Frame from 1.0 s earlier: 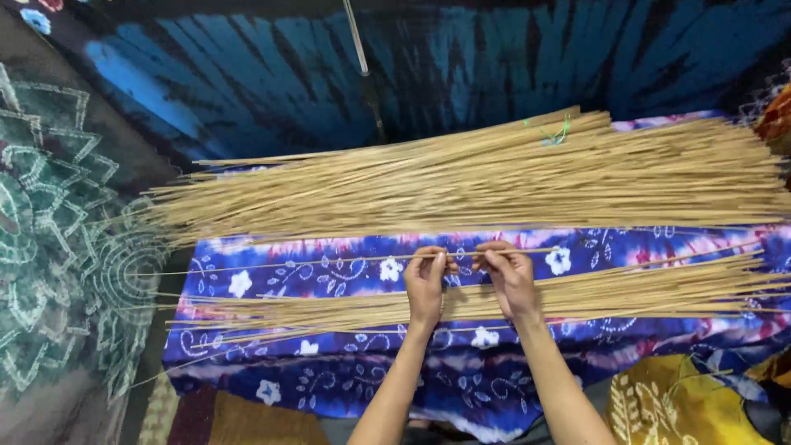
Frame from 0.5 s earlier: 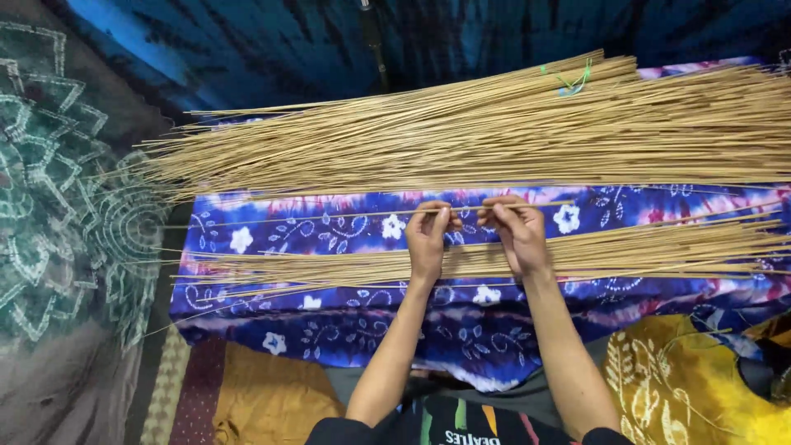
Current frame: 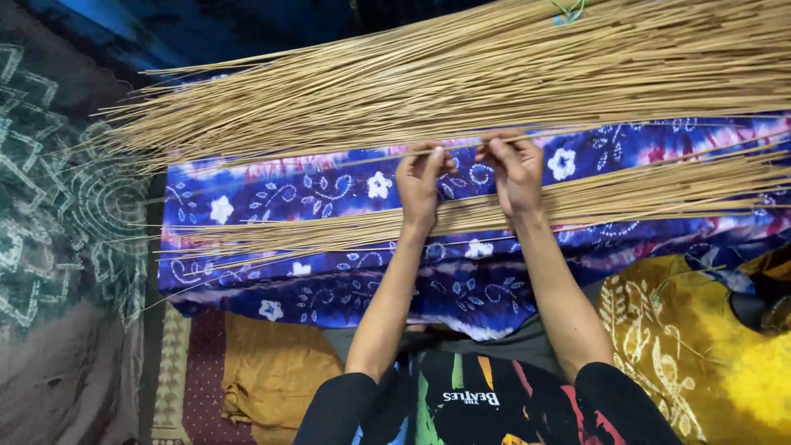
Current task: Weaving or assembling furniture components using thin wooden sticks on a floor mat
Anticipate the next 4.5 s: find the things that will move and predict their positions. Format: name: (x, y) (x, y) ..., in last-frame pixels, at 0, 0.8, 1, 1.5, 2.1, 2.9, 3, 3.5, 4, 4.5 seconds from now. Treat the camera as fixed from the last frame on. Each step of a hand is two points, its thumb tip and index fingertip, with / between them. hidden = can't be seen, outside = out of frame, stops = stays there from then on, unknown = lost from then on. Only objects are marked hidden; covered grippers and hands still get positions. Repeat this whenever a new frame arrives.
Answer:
thin wooden stick: (356, 162) (387, 144) (405, 145) (452, 137) (489, 116) (514, 109) (514, 106) (478, 115) (488, 119) (486, 116)
left hand: (439, 148)/(440, 145) (417, 136)/(419, 134) (436, 139)/(437, 136) (445, 137)/(450, 132) (426, 127)/(433, 123) (375, 128)/(398, 121) (371, 131)/(396, 130) (410, 128)/(414, 117) (424, 129)/(428, 120) (406, 124)/(420, 120)
right hand: (495, 139)/(488, 137) (584, 99)/(561, 92) (501, 121)/(491, 119) (476, 131)/(471, 126) (472, 115)/(471, 114) (499, 106)/(495, 106) (501, 105)/(499, 102) (481, 117)/(481, 110) (466, 124)/(463, 117) (473, 115)/(469, 114)

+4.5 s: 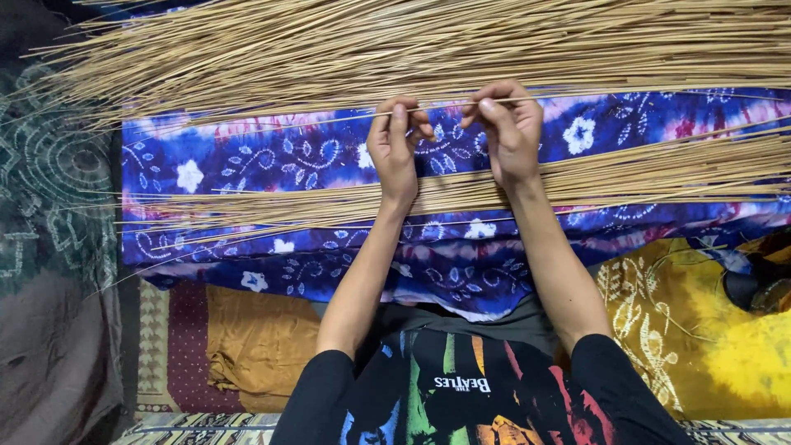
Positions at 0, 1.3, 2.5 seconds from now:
thin wooden stick: (497, 100) (506, 84) (507, 88)
right hand: (481, 99)/(475, 97) (489, 82)/(481, 76) (500, 81)/(497, 81)

